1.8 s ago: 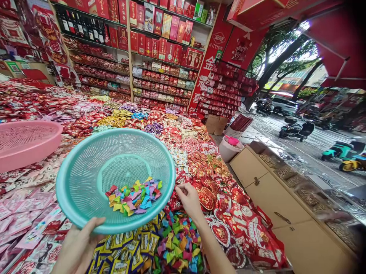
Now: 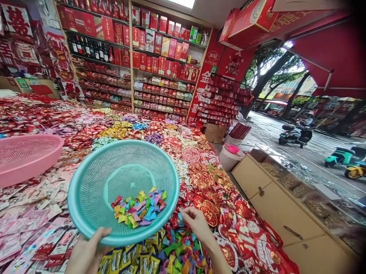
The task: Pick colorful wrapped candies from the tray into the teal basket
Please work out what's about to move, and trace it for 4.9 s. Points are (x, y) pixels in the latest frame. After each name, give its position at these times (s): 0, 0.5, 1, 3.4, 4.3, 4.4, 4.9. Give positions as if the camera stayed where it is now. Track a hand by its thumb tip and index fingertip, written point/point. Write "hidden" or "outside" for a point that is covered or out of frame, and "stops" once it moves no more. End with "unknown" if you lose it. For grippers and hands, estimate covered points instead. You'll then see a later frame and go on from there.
teal plastic basket: (124, 191) (127, 196) (123, 195) hidden (96, 197) (93, 198) (87, 200)
blue wrapped candy: (180, 217) (161, 195) (156, 199) hidden hidden hidden hidden
left hand: (112, 233)/(103, 225) (112, 241)/(105, 231) (111, 237)/(103, 235) unknown
right hand: (180, 212)/(181, 218) (165, 194)/(162, 196) (159, 202)/(158, 206) (184, 230)/(183, 236) (177, 223)/(175, 224) (176, 229)/(175, 230) (173, 226)/(172, 227)

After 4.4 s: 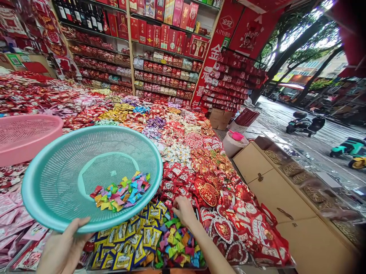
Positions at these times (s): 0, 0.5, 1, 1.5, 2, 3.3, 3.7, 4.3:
teal plastic basket: (93, 177) (86, 179) (88, 179) (85, 180) (84, 182) (93, 182) (103, 179) (117, 175)
green wrapped candy: hidden hidden hidden hidden hidden (169, 191) (139, 198) hidden
left hand: (94, 222)/(83, 215) (90, 228)/(75, 222) (89, 227)/(77, 220) (87, 228)/(74, 221) (87, 229)/(72, 221) (94, 226)/(81, 221) unknown
right hand: (175, 207)/(174, 207) (173, 204)/(172, 205) (171, 200)/(169, 203) (169, 203)/(167, 202) (164, 204)/(161, 202) (172, 189)/(172, 190) (144, 197)/(143, 197) (166, 192)/(168, 188)

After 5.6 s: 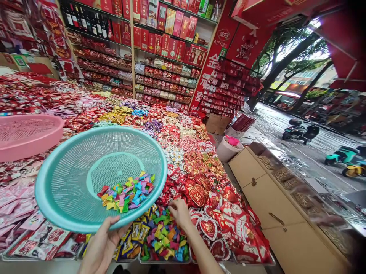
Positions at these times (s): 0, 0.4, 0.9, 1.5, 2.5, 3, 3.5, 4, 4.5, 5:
teal plastic basket: (102, 178) (102, 182) (120, 169) (142, 171) (110, 161) (119, 159) (124, 157) (119, 160) (123, 169) (124, 168)
blue wrapped candy: hidden hidden (175, 197) (155, 192) hidden hidden hidden hidden hidden hidden
red wrapped candy: hidden hidden hidden hidden hidden hidden hidden (172, 207) (158, 184) (149, 182)
left hand: (121, 215)/(120, 204) (123, 213)/(121, 204) (132, 201)/(131, 200) (147, 203)/(146, 203) (125, 194)/(123, 191) (130, 192)/(129, 187) (132, 190)/(132, 189) (130, 194)/(130, 192) (131, 205)/(130, 205) (131, 206)/(129, 204)
right hand: (168, 205)/(168, 207) (164, 213)/(162, 212) (178, 193)/(177, 198) (157, 189)/(153, 193) (175, 212)/(175, 211) (171, 213)/(173, 214) (171, 216)/(172, 218) (175, 204)/(179, 209) (160, 182)/(163, 187) (166, 185)/(167, 182)

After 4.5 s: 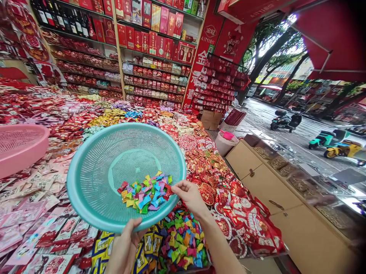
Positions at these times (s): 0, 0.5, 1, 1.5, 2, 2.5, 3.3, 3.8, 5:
teal plastic basket: (126, 177) (126, 176) (106, 173) (104, 173) (112, 173) (125, 175) (117, 174) (117, 174) (129, 176)
red wrapped candy: (169, 190) (158, 188) (158, 188) (158, 188) (158, 188) hidden hidden hidden hidden
yellow wrapped candy: hidden hidden hidden (188, 226) (189, 224) (165, 195) (159, 202) stops
left hand: (140, 216)/(138, 217) (141, 217)/(138, 215) (132, 219)/(127, 208) (131, 215)/(127, 206) (134, 220)/(129, 206) (140, 214)/(137, 214) (136, 221)/(131, 208) (137, 220)/(132, 207) (141, 218)/(137, 217)
right hand: (171, 187)/(173, 191) (176, 189)/(175, 185) (191, 222)/(189, 220) (192, 229)/(188, 224) (193, 222)/(193, 223) (170, 193)/(167, 195) (188, 217)/(186, 217) (190, 213)/(189, 216) (168, 190)/(165, 192)

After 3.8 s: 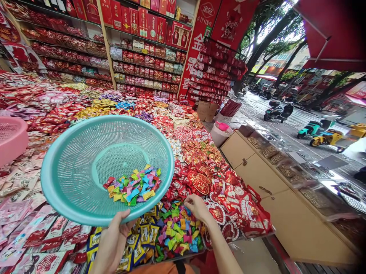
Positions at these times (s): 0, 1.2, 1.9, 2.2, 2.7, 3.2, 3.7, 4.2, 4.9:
teal plastic basket: (108, 170) (121, 170) (108, 169) (109, 170) (110, 170) (112, 170) (114, 170) (120, 171) (114, 170)
orange wrapped candy: hidden hidden hidden hidden hidden hidden (185, 205) (157, 191) (155, 189)
left hand: (131, 215)/(125, 202) (136, 212)/(131, 212) (131, 215)/(125, 202) (132, 217)/(125, 203) (132, 213)/(126, 202) (131, 210)/(127, 205) (133, 210)/(128, 209) stops
right hand: (186, 203)/(184, 206) (162, 183)/(160, 185) (185, 212)/(183, 212) (186, 214)/(184, 214) (186, 214)/(184, 213) (187, 213)/(183, 214) (186, 201)/(187, 203) (158, 187)/(157, 190) (188, 206)/(185, 206)

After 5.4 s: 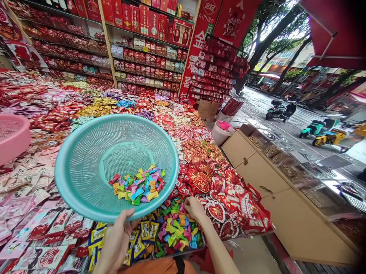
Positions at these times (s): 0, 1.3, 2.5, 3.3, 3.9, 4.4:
teal plastic basket: (117, 167) (118, 167) (119, 165) (128, 169) (117, 164) (110, 164)
pink wrapped candy: (183, 209) (164, 181) stops
lime green wrapped candy: hidden hidden (176, 204) (170, 175) (162, 171) (162, 171)
right hand: (186, 206)/(184, 208) (181, 179)/(177, 181) (181, 203)/(178, 206) (178, 173)/(176, 177) (183, 181)/(181, 185) (179, 205)/(174, 205)

